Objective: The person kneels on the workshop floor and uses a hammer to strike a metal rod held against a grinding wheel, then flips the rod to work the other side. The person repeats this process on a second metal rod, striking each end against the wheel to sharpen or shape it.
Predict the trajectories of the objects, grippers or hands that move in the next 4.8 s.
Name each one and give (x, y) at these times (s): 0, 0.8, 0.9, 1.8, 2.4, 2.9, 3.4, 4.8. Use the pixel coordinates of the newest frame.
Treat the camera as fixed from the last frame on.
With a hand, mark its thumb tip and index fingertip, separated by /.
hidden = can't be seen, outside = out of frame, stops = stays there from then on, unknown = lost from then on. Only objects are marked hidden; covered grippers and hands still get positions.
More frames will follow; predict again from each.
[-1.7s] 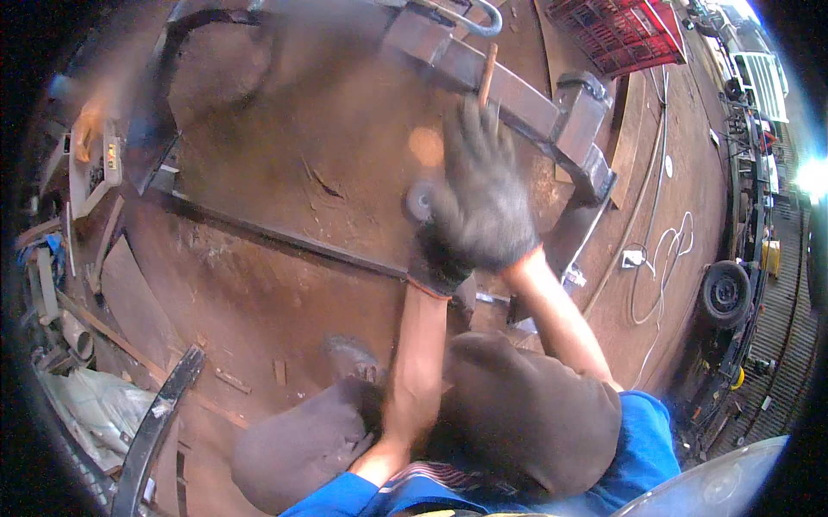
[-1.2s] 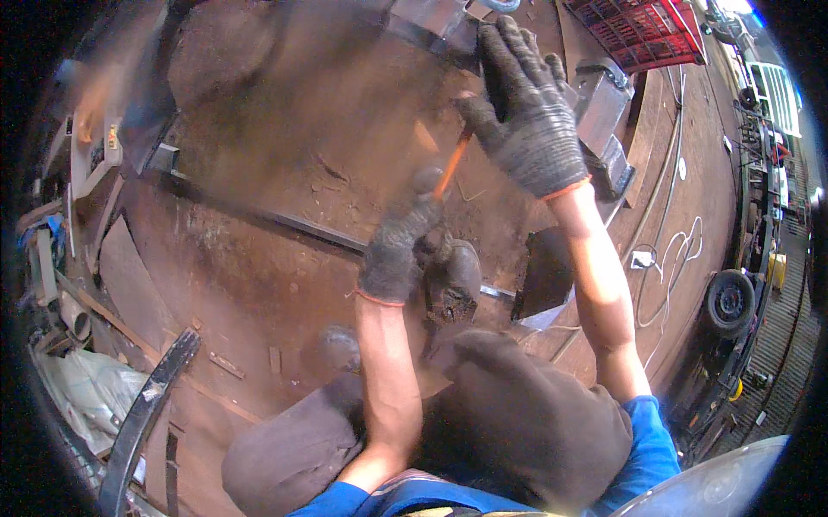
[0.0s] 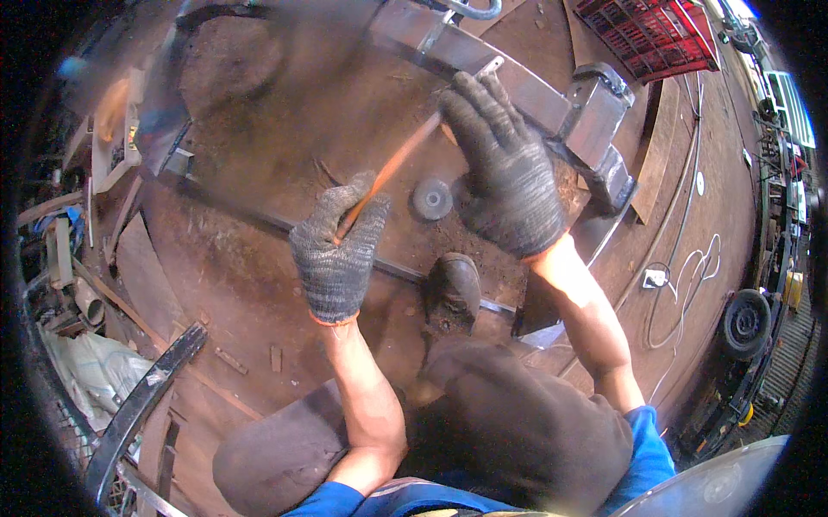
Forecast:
rusty metal rod with flat head: (414, 141) (418, 151) (377, 171) (443, 101) (420, 142) (450, 98) (409, 148) (462, 95)
left hand: (380, 206)/(367, 184) (374, 217)/(365, 200) (365, 217)/(357, 201) (366, 207)/(353, 193) (384, 193)/(373, 187) (374, 195)/(367, 189) (373, 195)/(366, 189) (374, 191)/(369, 198)
right hand: (466, 183)/(438, 109) (487, 172)/(465, 97) (458, 203)/(422, 134) (443, 165)/(421, 100) (488, 153)/(463, 94) (460, 167)/(430, 112) (470, 153)/(446, 104) (456, 180)/(432, 131)

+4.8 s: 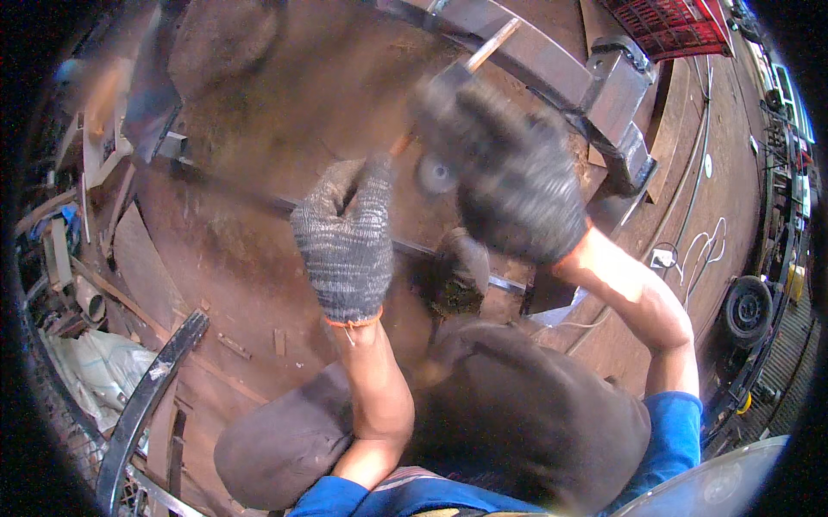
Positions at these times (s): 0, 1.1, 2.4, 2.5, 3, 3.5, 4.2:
rusty metal rod with flat head: (481, 56) (464, 68) (461, 73) (441, 118) (496, 57) (479, 76) (462, 103)
dark sandpaper sheet: (450, 80) hidden (428, 103) (424, 103) (406, 106) (388, 109) hidden
left hand: (380, 161)/(375, 168) (388, 166)/(378, 159) (387, 167)/(383, 168) (394, 165)/(391, 168) (397, 163)/(396, 172) (397, 159)/(398, 172) (405, 162)/(404, 174)
right hand: (473, 149)/(447, 94) (470, 149)/(436, 89) (463, 170)/(421, 105) (482, 128)/(454, 55) (461, 133)/(428, 67) (447, 148)/(420, 80) (488, 92)/(487, 13)

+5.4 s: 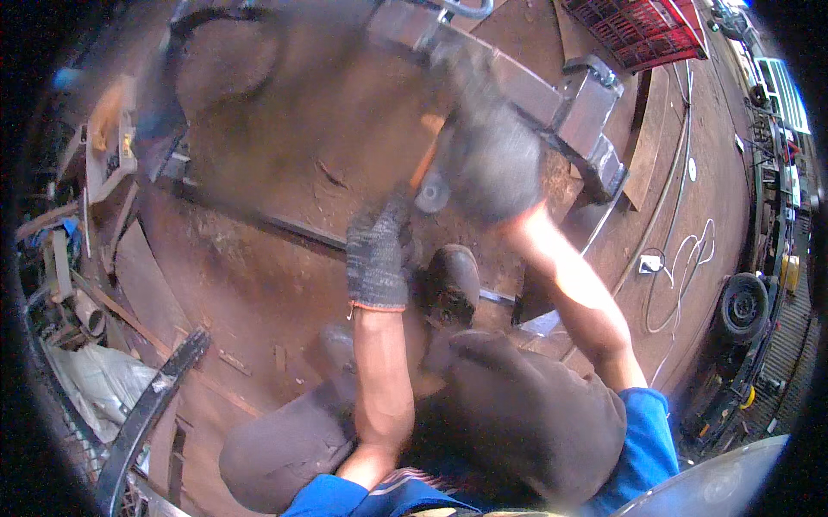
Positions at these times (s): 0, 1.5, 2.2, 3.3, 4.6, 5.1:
rusty metal rod with flat head: (432, 149) (408, 157) (457, 146) (452, 144) (476, 115) (467, 105)
left hand: (382, 185)/(394, 191) (393, 190)/(401, 207) (418, 222)/(418, 196) (430, 191)/(427, 191) (386, 189)/(411, 193) (396, 194)/(426, 195)
right hand: (428, 134)/(426, 63) (440, 158)/(434, 94) (461, 108)/(452, 45) (462, 91)/(455, 56) (504, 201)/(515, 155) (512, 210)/(506, 173)

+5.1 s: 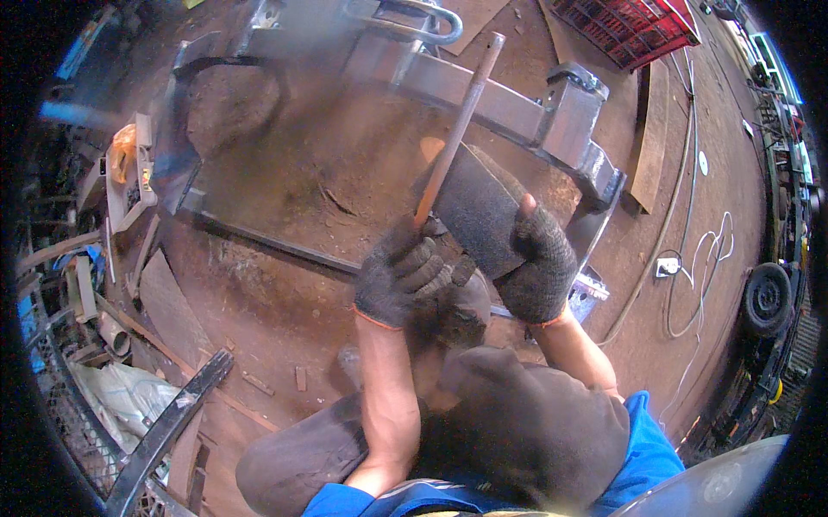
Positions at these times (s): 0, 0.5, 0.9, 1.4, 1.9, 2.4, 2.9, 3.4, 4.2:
rusty metal rod with flat head: (458, 131) (470, 140) (452, 169) (441, 178) (404, 168) (461, 111) (521, 59) (576, 48) (429, 155)
dark sandpaper sheet: (480, 207) (485, 198) (482, 200) (471, 200) (470, 197) (484, 207) (455, 225) (470, 249) hidden
left hand: (398, 222)/(425, 221) (415, 225)/(434, 217) (442, 246)/(435, 209) (428, 259)/(410, 208) (367, 218)/(348, 186) outside outside/(508, 3) (510, 110)/(495, 101) (420, 220)/(407, 196)
right hand: (498, 231)/(494, 195) (544, 188)/(507, 178) (537, 182)/(507, 180) (529, 185)/(496, 175) (503, 208)/(492, 177) (513, 205)/(477, 177) (499, 217)/(459, 208) (488, 235)/(464, 217) (480, 182)/(426, 147)

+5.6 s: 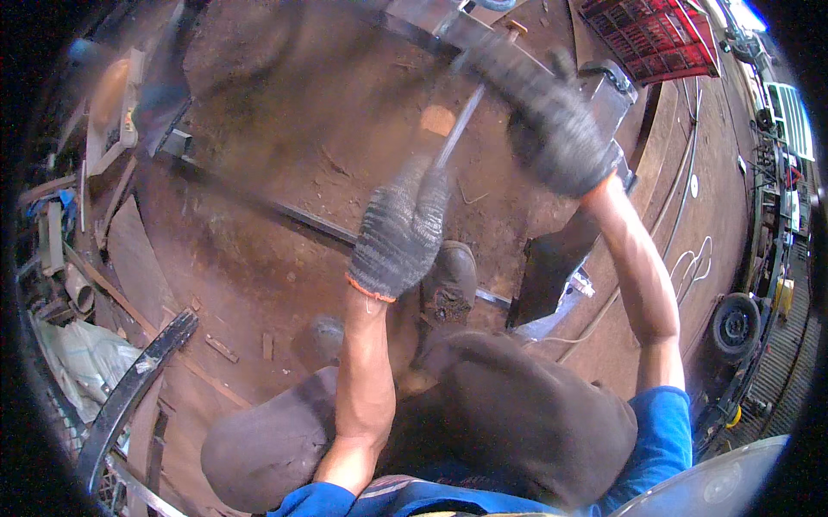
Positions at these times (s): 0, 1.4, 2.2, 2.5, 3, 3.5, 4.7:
rusty metal rod with flat head: (467, 114) (473, 117) (470, 117) (460, 108) (471, 104) (471, 109) (478, 74)
dark sandpaper sheet: hidden (468, 45) (454, 47) (449, 47) (467, 42) (458, 33) (436, 109)
left hand: (440, 185)/(433, 178) (431, 187)/(442, 198) (431, 214)/(437, 176) (434, 208)/(435, 172) (436, 214)/(437, 165) (419, 203)/(428, 189) (415, 172)/(414, 196)
right hand: (516, 124)/(466, 72) (507, 155)/(457, 100) (483, 185)/(427, 134) (506, 124)/(451, 68) (514, 112)/(461, 62) (488, 125)/(447, 67) (477, 163)/(425, 108)

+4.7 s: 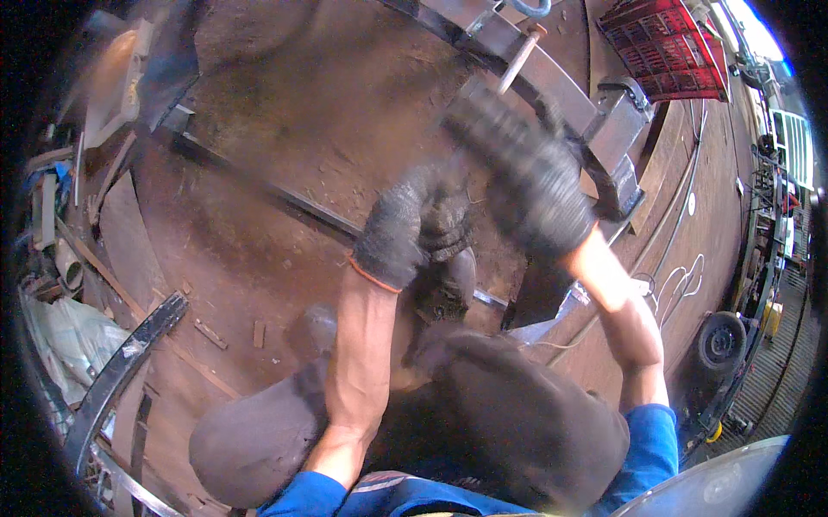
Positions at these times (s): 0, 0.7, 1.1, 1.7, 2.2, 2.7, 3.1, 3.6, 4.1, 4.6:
rusty metal rod with flat head: (512, 72) (500, 121) (463, 138) (508, 108) (480, 142) (520, 69) (491, 133) (496, 108) (524, 56) (519, 60)
dark sandpaper sheet: (466, 103) hidden hidden hidden hidden (460, 112) (491, 44) (492, 49) (490, 75) (487, 87)
left hand: (437, 165)/(435, 190) (441, 167)/(434, 193) (438, 162)/(441, 191) (461, 160)/(478, 178) (452, 169)/(463, 192) (460, 177)/(477, 188) (469, 178)/(479, 192) (465, 202)/(470, 182) (457, 170)/(489, 166) (529, 218)/(525, 190)
right hand: (501, 162)/(455, 100) (501, 114)/(484, 69) (501, 118)/(474, 73) (520, 92)/(497, 50) (505, 114)/(479, 79) (507, 130)/(483, 90) (501, 98)/(503, 39) (529, 115)/(499, 49) (499, 132)/(509, 81) (502, 121)/(501, 78)

